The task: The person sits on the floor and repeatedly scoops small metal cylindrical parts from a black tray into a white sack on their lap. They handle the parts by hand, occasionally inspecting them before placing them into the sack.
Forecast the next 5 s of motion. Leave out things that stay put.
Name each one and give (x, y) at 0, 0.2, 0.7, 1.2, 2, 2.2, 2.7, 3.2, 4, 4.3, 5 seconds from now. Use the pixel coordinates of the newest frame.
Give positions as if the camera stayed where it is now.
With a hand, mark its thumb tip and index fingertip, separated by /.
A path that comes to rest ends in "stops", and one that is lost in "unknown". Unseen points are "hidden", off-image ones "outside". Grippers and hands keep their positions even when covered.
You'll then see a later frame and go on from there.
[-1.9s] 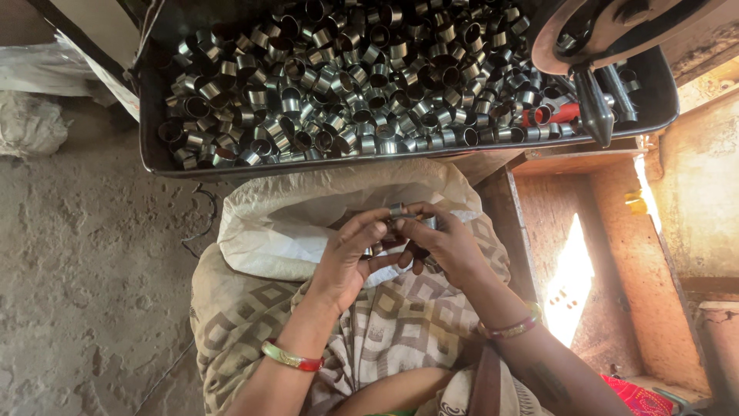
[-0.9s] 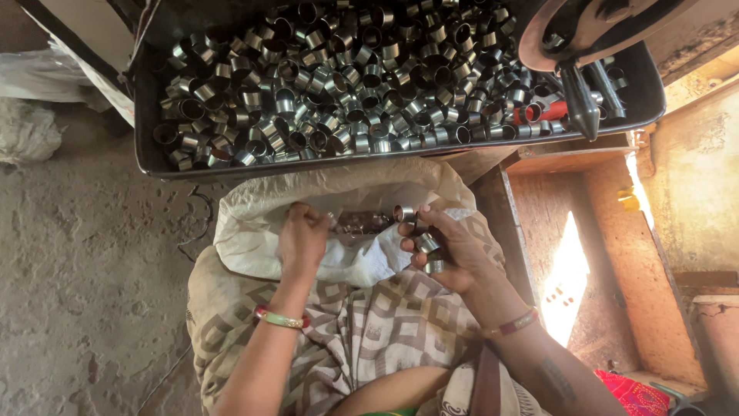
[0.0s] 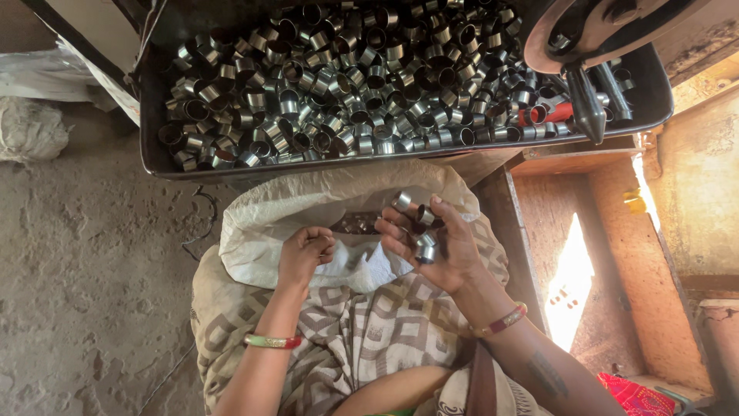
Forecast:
handful of shiny metal rings: (420, 225) (416, 216) (416, 189) (490, 205) (431, 215) (430, 219) (427, 233) (408, 235) (355, 276) (365, 280) (367, 264)
handful of shiny metal rings: hidden hidden hidden (331, 97) (320, 147) (355, 201) (349, 236) (360, 240) hidden hidden hidden
handful of shiny metal rings: hidden hidden hidden hidden hidden hidden hidden hidden hidden (486, 89) (515, 91)
left hand: (326, 238)/(329, 234) (326, 239)/(329, 235) (338, 214)/(339, 209) (371, 149)/(351, 101) (309, 141)/(315, 125) (344, 195)/(352, 176) (353, 236)/(339, 216) (347, 238)/(355, 228) (361, 253)/(365, 252) (372, 258)/(376, 257) (370, 239)/(379, 239)
right hand: (437, 198)/(404, 206) (438, 184)/(408, 196) (429, 201)/(415, 187) (501, 183)/(495, 184) (437, 202)/(428, 198) (435, 206)/(424, 201) (408, 235)/(402, 225) (394, 238)/(399, 216) (442, 128)/(496, 61) (430, 140)/(467, 60) (514, 62)/(514, 60)

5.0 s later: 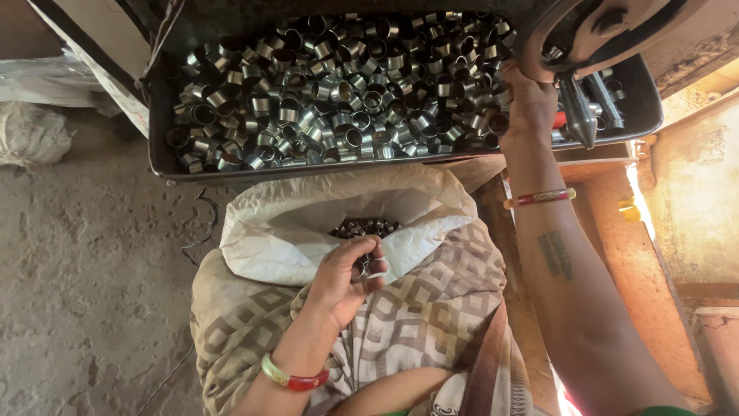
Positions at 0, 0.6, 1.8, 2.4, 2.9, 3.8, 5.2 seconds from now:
handful of shiny metal rings: (508, 98) (387, 226) (390, 236) (433, 206) (429, 205) (360, 237) (355, 243)
left hand: (367, 241)/(375, 242) (371, 225)/(382, 201) (382, 232)/(388, 227) (349, 245)/(350, 216) (340, 241)/(342, 218) (335, 214)/(362, 218) (339, 219)/(361, 224)
right hand: (507, 71)/(507, 68) (389, 178)/(382, 176) (389, 185)/(378, 186) (432, 176)/(425, 183) (430, 180)/(418, 186) (429, 168)/(403, 175) (478, 52)/(459, 52)

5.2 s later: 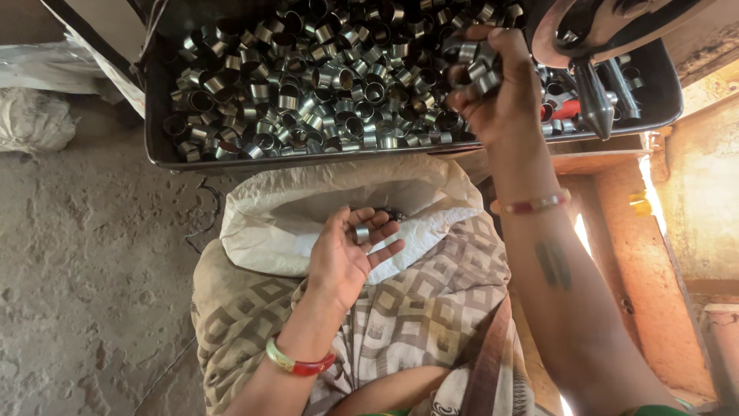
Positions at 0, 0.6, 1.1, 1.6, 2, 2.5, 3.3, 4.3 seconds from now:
handful of shiny metal rings: (477, 67) (417, 234) (396, 236) (434, 223) (375, 237) (394, 243) (404, 236) (401, 251)
left hand: (345, 211)/(367, 216) (373, 214)/(385, 213) (356, 216)/(384, 229) (352, 219)/(384, 224) (349, 224)/(379, 221) (382, 233)/(390, 231) (350, 220)/(348, 203) (328, 73)/(327, 51)
right hand: (495, 35)/(474, 35) (425, 193)/(394, 209) (388, 244)/(385, 222) (451, 173)/(423, 194) (412, 227)/(403, 209) (394, 254)/(395, 206) (411, 222)/(393, 218) (399, 228)/(381, 229)

